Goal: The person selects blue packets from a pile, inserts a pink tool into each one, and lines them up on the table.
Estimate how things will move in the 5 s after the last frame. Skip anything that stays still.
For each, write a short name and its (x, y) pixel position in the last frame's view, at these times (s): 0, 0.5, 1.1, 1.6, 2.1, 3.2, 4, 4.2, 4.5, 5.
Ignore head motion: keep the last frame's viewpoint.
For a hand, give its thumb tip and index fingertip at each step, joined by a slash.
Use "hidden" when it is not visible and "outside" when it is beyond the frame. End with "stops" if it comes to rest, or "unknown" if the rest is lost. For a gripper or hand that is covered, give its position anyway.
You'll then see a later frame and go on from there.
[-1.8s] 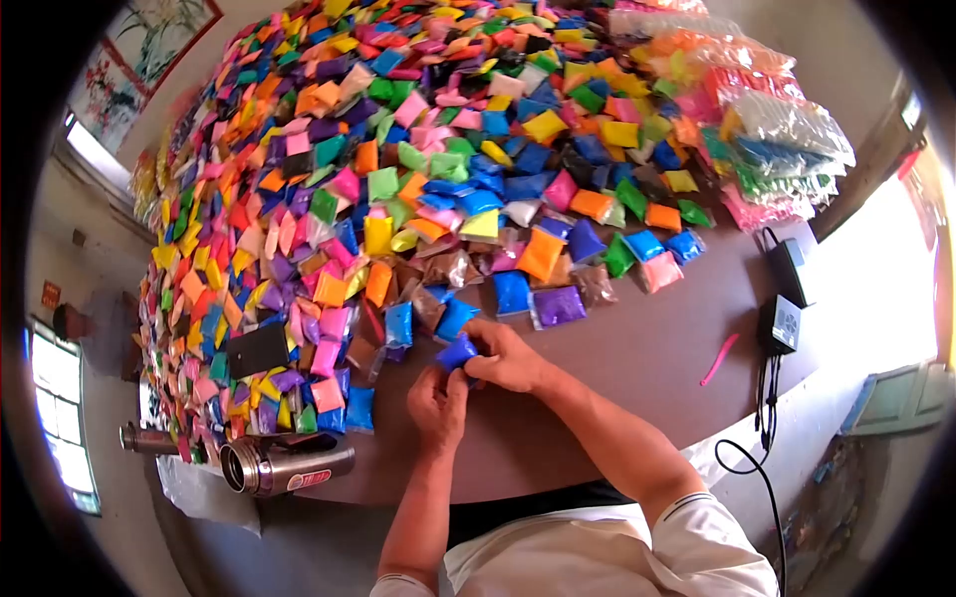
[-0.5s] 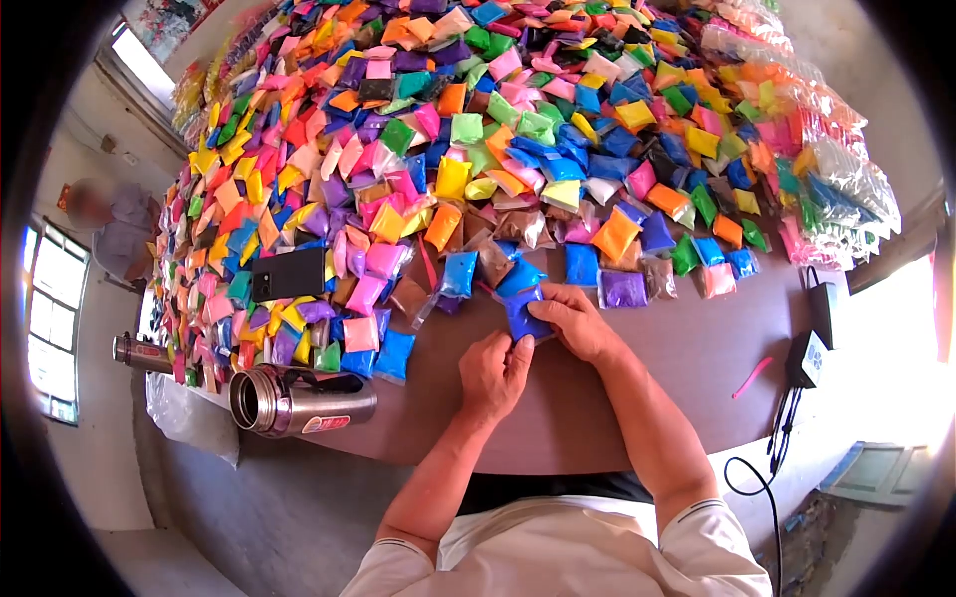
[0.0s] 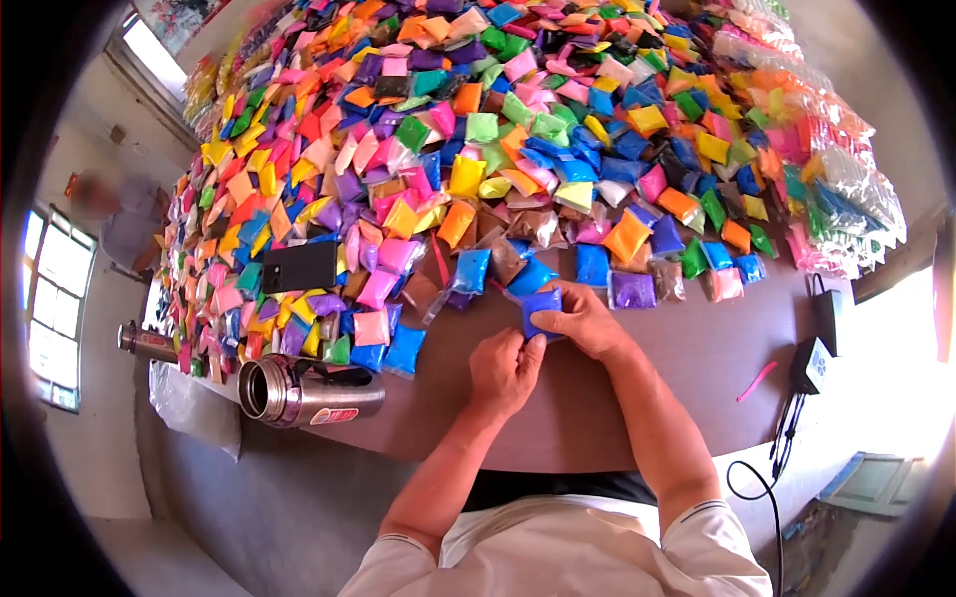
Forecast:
indigo blue packet: (539, 312) (539, 317) (538, 312) (542, 305) (543, 294) (554, 292) (556, 272) (560, 268) (574, 255) (585, 250)
right hand: (534, 318)/(530, 305) (546, 295)/(536, 307) (528, 330)/(529, 321) (524, 312)/(534, 324) (530, 307)/(531, 302) (538, 302)/(549, 300) (538, 292)/(558, 268) (542, 288)/(567, 258) (564, 279)/(579, 251) (580, 275)/(595, 246)

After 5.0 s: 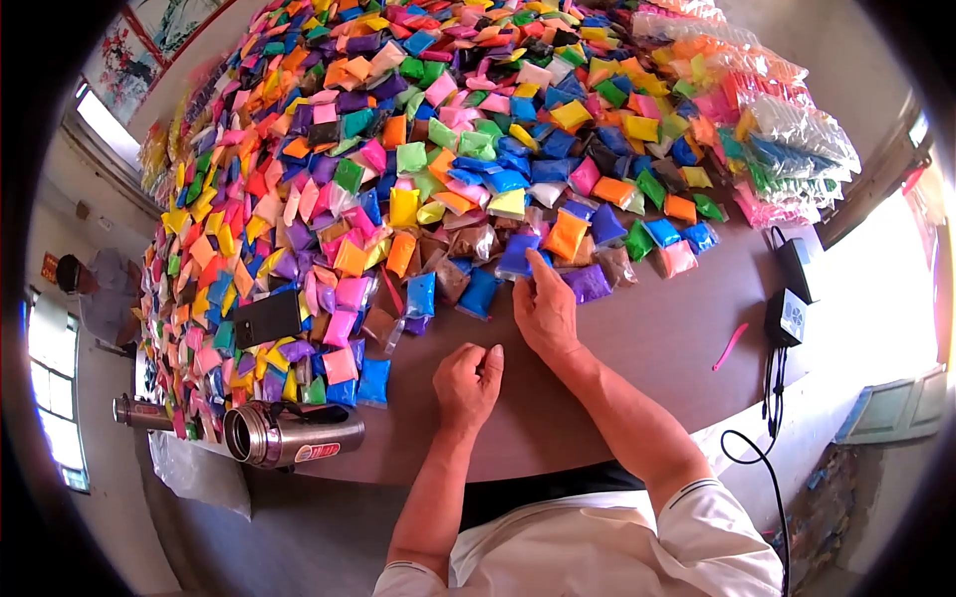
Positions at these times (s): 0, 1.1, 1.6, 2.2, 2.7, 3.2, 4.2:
bright blue packet: (542, 261) (542, 261) (542, 261) (542, 261) (542, 261) (532, 264) (506, 336)
right hand: (523, 280)/(532, 249) (486, 300)/(498, 275) (501, 297)/(499, 275) (489, 307)/(486, 292) (527, 288)/(548, 275) (523, 279)/(546, 243) (511, 349)/(501, 340)

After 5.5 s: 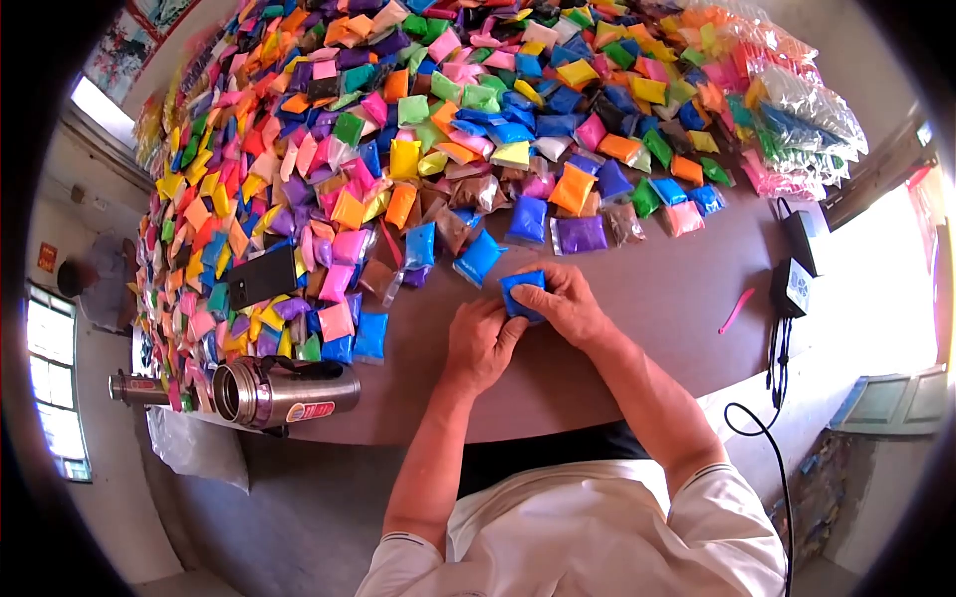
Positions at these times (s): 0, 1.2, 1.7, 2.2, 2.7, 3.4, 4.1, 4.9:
right hand: (515, 291)/(509, 287) (521, 281)/(511, 280) (513, 286)/(510, 287) (516, 292)/(509, 287) (519, 291)/(512, 282) (519, 286)/(516, 280) (524, 292)/(514, 287) (528, 308)/(513, 291)

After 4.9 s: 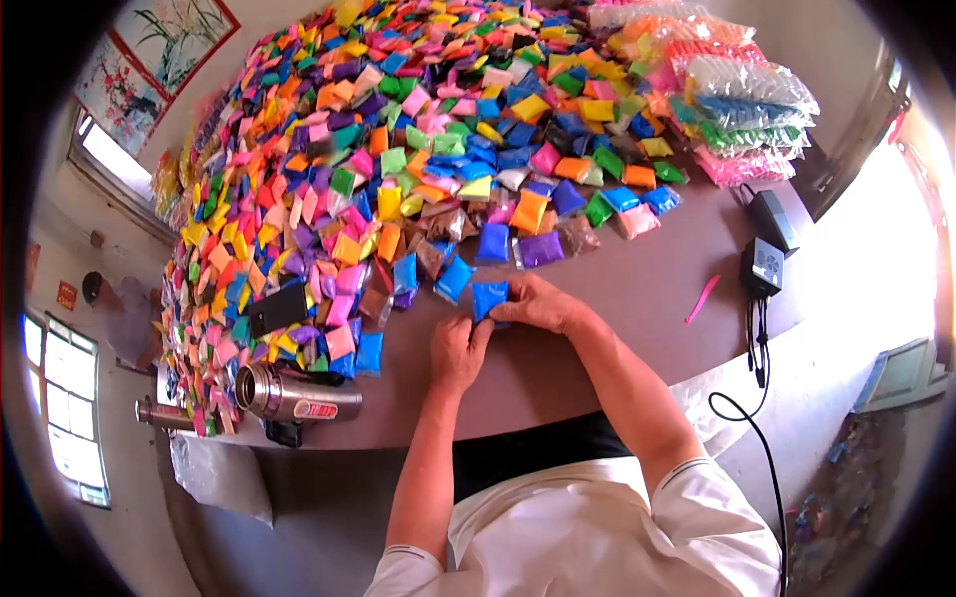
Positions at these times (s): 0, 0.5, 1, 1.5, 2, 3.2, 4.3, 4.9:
bright blue packet: (488, 300) (490, 299) (491, 300) (491, 306) (496, 308) (485, 308) (485, 318) (486, 383)
pink plastic tool: (702, 298) (702, 298) (702, 298) (702, 298) (702, 298) (702, 298) (600, 352) (575, 360)
left hand: (491, 321)/(477, 328) (478, 317)/(476, 336) (479, 316)/(476, 336) (480, 317)/(475, 335) (474, 318)/(477, 335) (489, 323)/(473, 335) (491, 334)/(474, 345) (491, 402)/(485, 400)
right hand: (492, 314)/(479, 302) (484, 303)/(479, 300) (494, 296)/(480, 290) (487, 307)/(480, 300) (479, 309)/(485, 293) (623, 311)/(633, 284) (610, 366)/(612, 352) (587, 363)/(587, 352)

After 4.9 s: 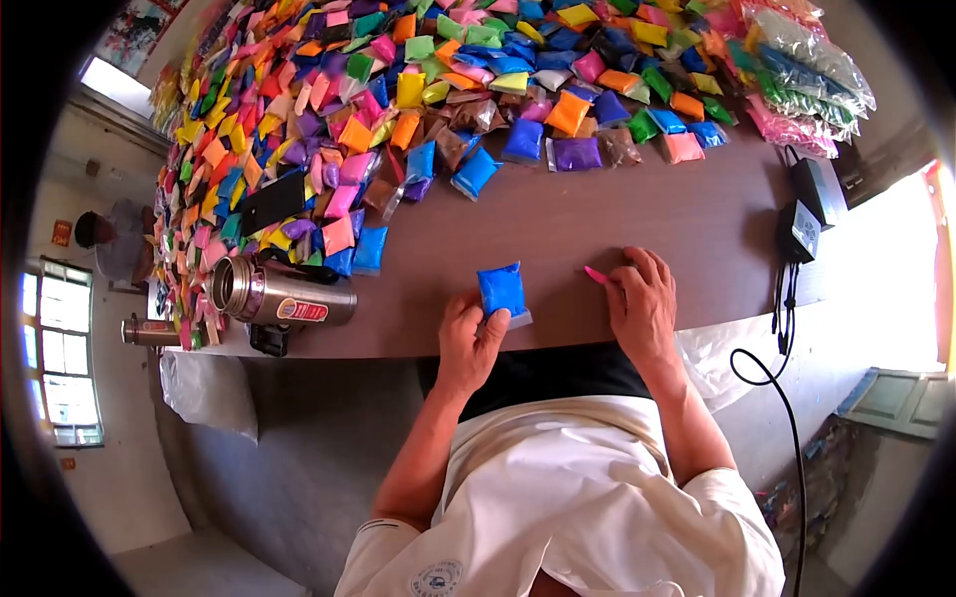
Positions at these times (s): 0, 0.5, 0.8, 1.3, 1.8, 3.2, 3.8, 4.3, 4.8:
bright blue packet: (502, 291) (498, 331) (526, 344) (542, 334) (541, 332) (540, 335) (542, 337) (543, 339) (547, 345)
pink plastic tool: (602, 279) (595, 286) (594, 299) (550, 323) (548, 306) (555, 326) (547, 323) (544, 329) (549, 341)
left hand: (507, 313)/(498, 312) (498, 351)/(502, 362) (522, 359)/(533, 382) (545, 350)/(550, 379) (544, 347)/(546, 380) (541, 351)/(543, 383) (542, 353)/(540, 386) (557, 361)/(548, 380) (560, 367)/(552, 371)
right hand: (616, 285)/(619, 272) (608, 285)/(611, 277) (599, 303)/(606, 297) (559, 322)/(572, 322) (557, 300)/(568, 304) (567, 322)/(573, 318) (560, 325)/(566, 324) (557, 328)/(565, 329) (559, 344)/(569, 342)

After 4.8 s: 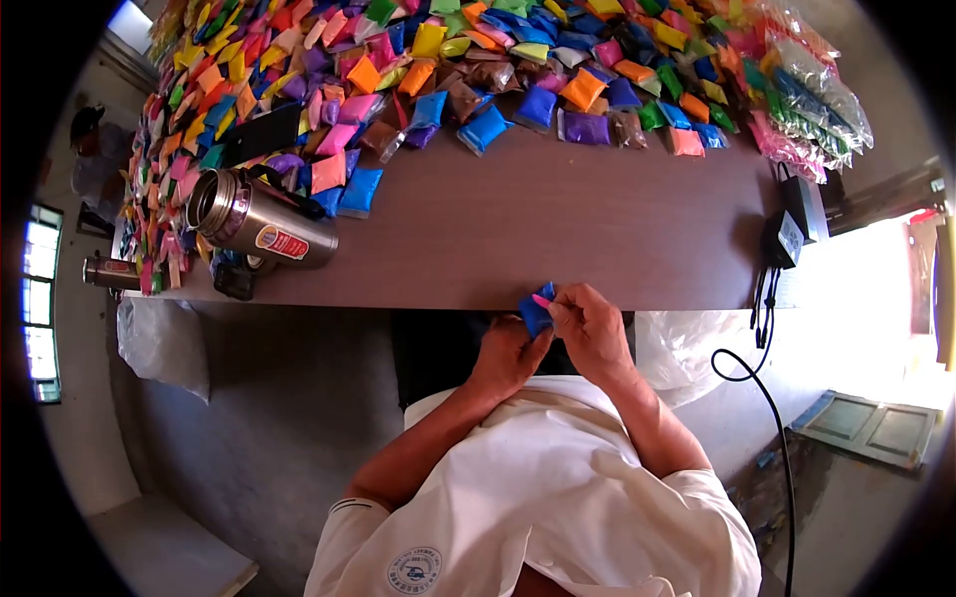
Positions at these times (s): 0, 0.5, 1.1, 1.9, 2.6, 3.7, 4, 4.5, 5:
bright blue packet: (536, 310) (534, 332) (538, 328) (538, 324) (541, 327) (534, 318) stops
pink plastic tool: (545, 303) (554, 315) (540, 336) (553, 312) (559, 313) (556, 298) (548, 301) (578, 282) (571, 290)
left hand: (548, 334)/(539, 338) (555, 348)/(546, 330) (541, 339)/(541, 324) (542, 331)/(540, 313) (545, 330)/(536, 316) (542, 328)/(537, 321) (548, 329)/(538, 329) (539, 326)/(532, 313) (541, 326)/(536, 309)
right hand: (554, 308)/(564, 306) (561, 321)/(568, 318) (547, 343)/(554, 336) (563, 323)/(569, 324) (566, 320)/(577, 326) (568, 300)/(577, 305) (564, 302)/(574, 308) (582, 289)/(591, 295) (578, 296)/(588, 297)

